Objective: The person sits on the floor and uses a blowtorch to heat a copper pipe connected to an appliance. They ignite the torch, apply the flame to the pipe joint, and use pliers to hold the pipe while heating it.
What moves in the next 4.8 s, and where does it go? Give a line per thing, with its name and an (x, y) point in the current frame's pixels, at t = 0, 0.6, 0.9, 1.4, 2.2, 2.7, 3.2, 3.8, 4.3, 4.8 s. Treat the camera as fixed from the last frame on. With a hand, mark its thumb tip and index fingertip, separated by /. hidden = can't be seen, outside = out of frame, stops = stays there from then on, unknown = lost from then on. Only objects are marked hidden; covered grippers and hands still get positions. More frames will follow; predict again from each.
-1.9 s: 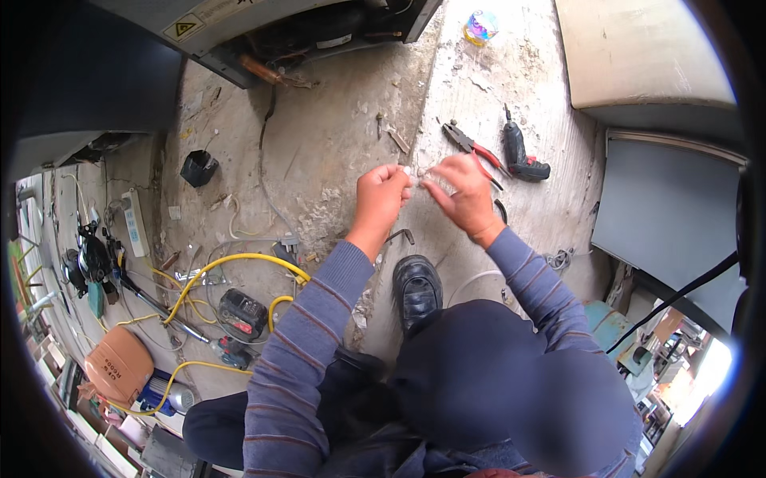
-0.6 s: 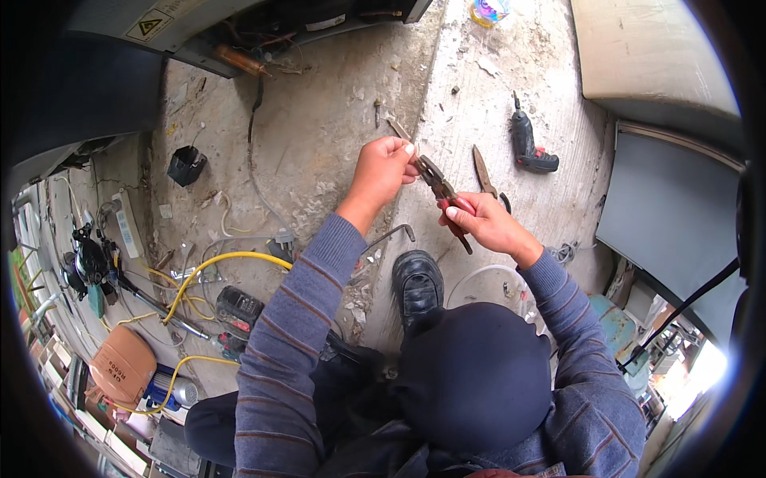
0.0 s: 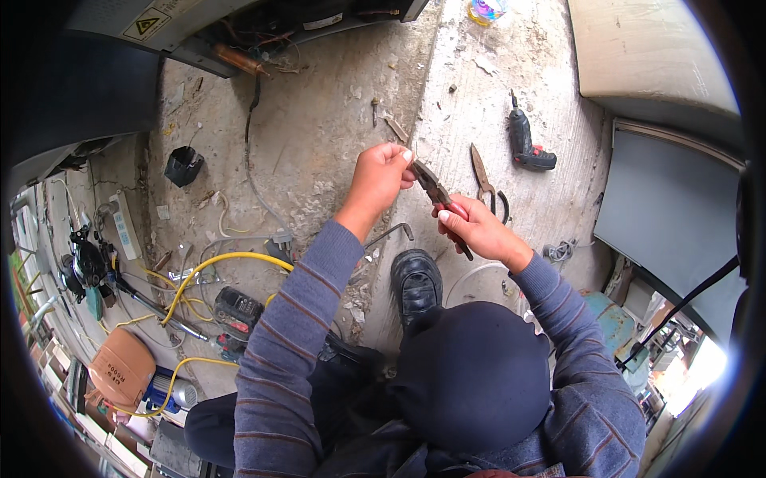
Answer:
red-handled pliers: (439, 198) (420, 228) (417, 238) (418, 243) (432, 217) (252, 265) (168, 357) (259, 210) (346, 192) (318, 176)
blue-handled blowtorch: (381, 239) (381, 239) (381, 239) (381, 239) (329, 244) (210, 309) (171, 403) (189, 215) (280, 187) (257, 183)
small metal fitting: (412, 163) (394, 194) hidden hidden hidden hidden hidden hidden hidden hidden
left hand: (409, 152)/(414, 159) (391, 189)/(397, 191) (385, 193)/(392, 194) (366, 217)/(373, 218) (329, 254)/(321, 251) (237, 285)/(236, 273) (88, 371)/(93, 328) (273, 364)/(276, 362) (309, 352)/(289, 343) (265, 369)/(246, 369)
right hand: (440, 215)/(439, 220) (429, 243)/(424, 247) (428, 252)/(418, 245) (417, 260)/(423, 262) (414, 245)/(422, 239) (261, 303)/(259, 276) (102, 349)/(119, 277) (280, 246)/(283, 226) (353, 220)/(358, 212) (336, 203)/(344, 198)

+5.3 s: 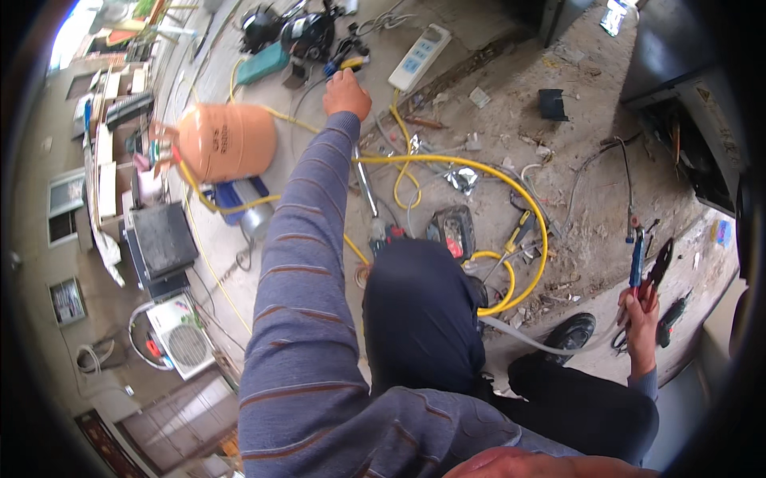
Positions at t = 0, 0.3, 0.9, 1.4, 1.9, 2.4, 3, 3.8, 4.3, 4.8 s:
red-handled pliers: (655, 277) (662, 321) (662, 322) (663, 319) (649, 339) (626, 368) (616, 360) (600, 375) (600, 386) (615, 394)
blue-handled blowtorch: (637, 239) (651, 285) (657, 284) (657, 280) (655, 293) (650, 348) (647, 341) (641, 301) stops
yellow lighter: (353, 62) (358, 66) (370, 75) (379, 82) (490, 95) (644, 363) (632, 352) (609, 316) (610, 395) (624, 400)
left hand: (360, 87)/(348, 75) (362, 67)/(358, 62) (351, 75)/(357, 67) (372, 86)/(363, 70) (482, 107)/(483, 108) (630, 365)/(623, 362) (619, 355)/(619, 347) (606, 315)/(598, 314) (596, 402)/(585, 389) (621, 401)/(609, 389)
right hand: (630, 294)/(630, 294) (635, 334)/(634, 332) (638, 332)/(637, 327) (638, 330)/(637, 326) (630, 342)/(627, 342) (618, 371)/(624, 352) (608, 368)/(604, 349) (594, 375)/(584, 375) (598, 395)/(583, 382) (573, 438)/(570, 432)

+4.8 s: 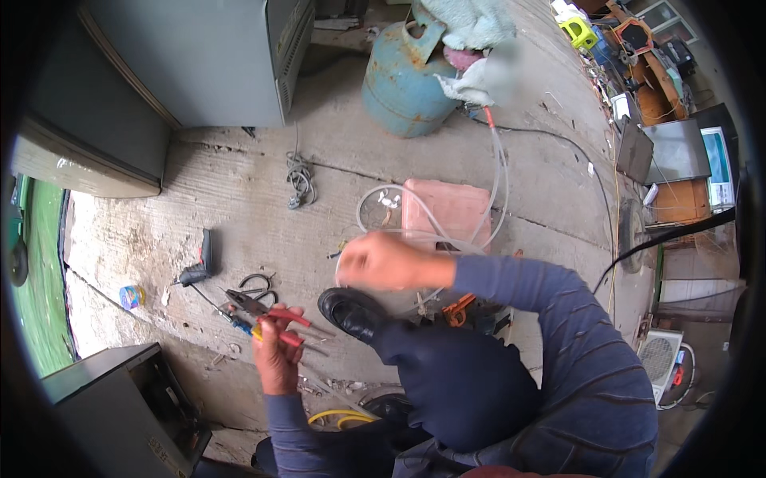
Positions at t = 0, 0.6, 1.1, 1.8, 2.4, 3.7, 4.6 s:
red-handled pliers: (270, 317) (249, 391) (262, 394) (266, 393) (263, 390) (239, 407) (241, 415)
yellow lighter: (256, 333) (242, 404) (257, 407) (256, 405) hidden hidden hidden
pale green towel: (474, 36) (457, 5) (331, 209) stops
left hand: (261, 319)/(279, 308) (241, 393)/(257, 385) (252, 397)/(269, 389) (255, 395)/(271, 387) (250, 387)/(266, 381) (225, 407)/(238, 393) (230, 417)/(242, 402)
right hand: (343, 277)/(349, 269) outside (432, 10)/(451, 13) (441, 12)/(456, 10) (492, 93)/(500, 84) (474, 203)/(486, 200) (465, 236)/(465, 245)

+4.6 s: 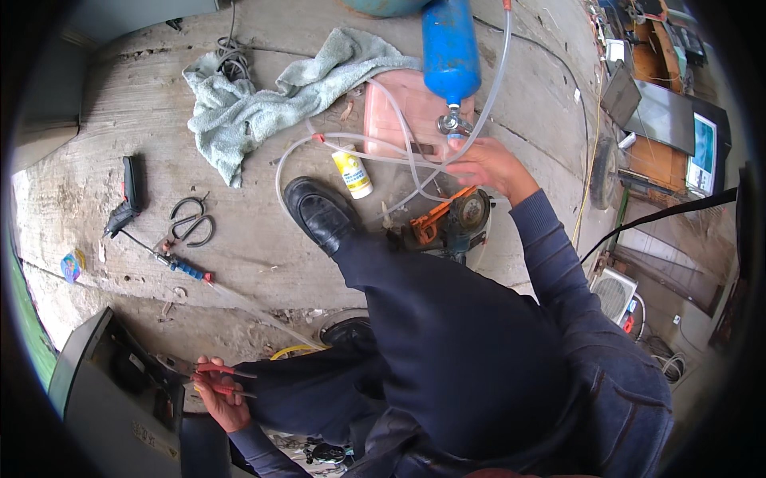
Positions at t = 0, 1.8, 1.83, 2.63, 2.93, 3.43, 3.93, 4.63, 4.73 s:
red-handled pliers: (203, 374) (206, 371) (205, 370) (205, 367) (205, 367) (207, 369) (205, 364) (199, 351) (198, 353)
left hand: (193, 380)/(201, 357) (193, 375)/(202, 351) (193, 375)/(201, 351) (193, 372)/(201, 348) (194, 372)/(202, 348) (196, 373)/(203, 349) (191, 371)/(200, 347) (186, 354)/(197, 335) (186, 354)/(197, 335)
right hand: (452, 141)/(448, 150) (450, 130)/(441, 141) (449, 130)/(441, 141) (462, 129)/(441, 138) (463, 131)/(438, 139) (464, 132)/(435, 137) (460, 134)/(435, 139) (457, 133)/(430, 135) (459, 134)/(429, 136)

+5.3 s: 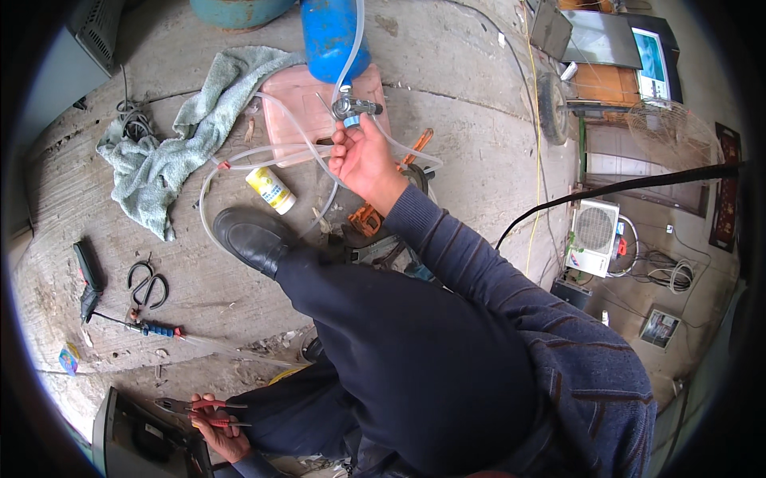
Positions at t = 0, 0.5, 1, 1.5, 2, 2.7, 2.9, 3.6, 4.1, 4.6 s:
red-handled pliers: (200, 411) (200, 412) (200, 411) (198, 409) (176, 356) (181, 368) (152, 309) (129, 333) (155, 388) (152, 379)
blue-handled blowtorch: (144, 326) (144, 326) (144, 326) (144, 326) (144, 326) (144, 326) (144, 326) (161, 361) (191, 406) (186, 391)
yellow lighter: hidden hidden hidden hidden (176, 378) (197, 383) (194, 364) (193, 366) (199, 416) (214, 404)
small blue oxygen cylinder: (334, 38) (335, 39) (336, 41) (339, 44) (302, 47) stops
left hand: (191, 417)/(193, 394) (191, 419)/(194, 396) (190, 416)/(193, 394) (188, 414)/(192, 391) (168, 368)/(177, 336) (180, 373)/(180, 361) (180, 353)/(181, 351) (177, 352)/(180, 345) (189, 409)/(179, 414) (207, 411)/(200, 401)
right hand: (366, 114)/(339, 127) (366, 114)/(337, 128) (364, 114)/(341, 128) (367, 115)/(342, 129) (203, 297)/(203, 275) (189, 365)/(173, 351) (172, 327)/(170, 314) (161, 355)/(162, 347) (189, 398)/(187, 391) (185, 387)/(189, 381)

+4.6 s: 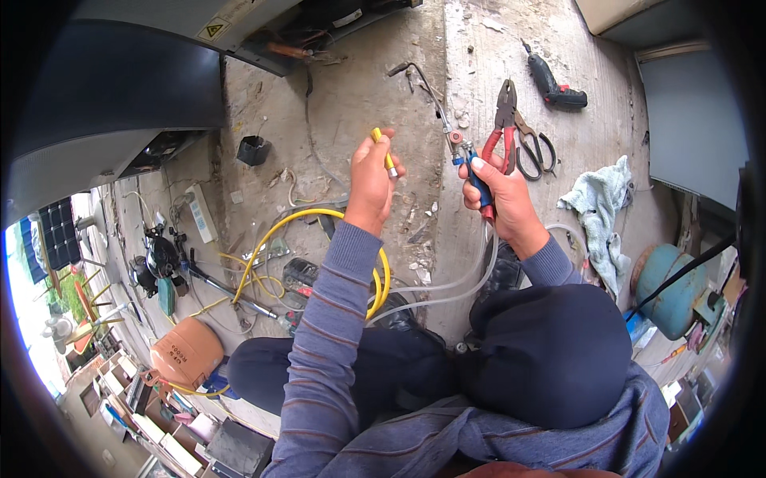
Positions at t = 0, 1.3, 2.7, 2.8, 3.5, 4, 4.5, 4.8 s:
red-handled pliers: (503, 125) (480, 143) (484, 124) (486, 124) stops
blue-handled blowtorch: (462, 153) (443, 164) (444, 146) (446, 144) (453, 139) stops
yellow lighter: (384, 152) (364, 123) (404, 159) (407, 156) (413, 150) (418, 148) (432, 139) (433, 136)
left hand: (381, 136)/(391, 132) (352, 111)/(374, 125) (434, 148)/(441, 165) (435, 146)/(442, 163) (442, 142)/(446, 158) (448, 138)/(451, 155) (463, 130)/(449, 122) (459, 127)/(450, 119)
right hand: (476, 160)/(468, 163) (462, 169)/(449, 180) (457, 150)/(442, 159) (458, 149)/(445, 157) (463, 144)/(449, 153) (468, 144)/(454, 156) (464, 146)/(455, 148) (464, 147)/(456, 150)

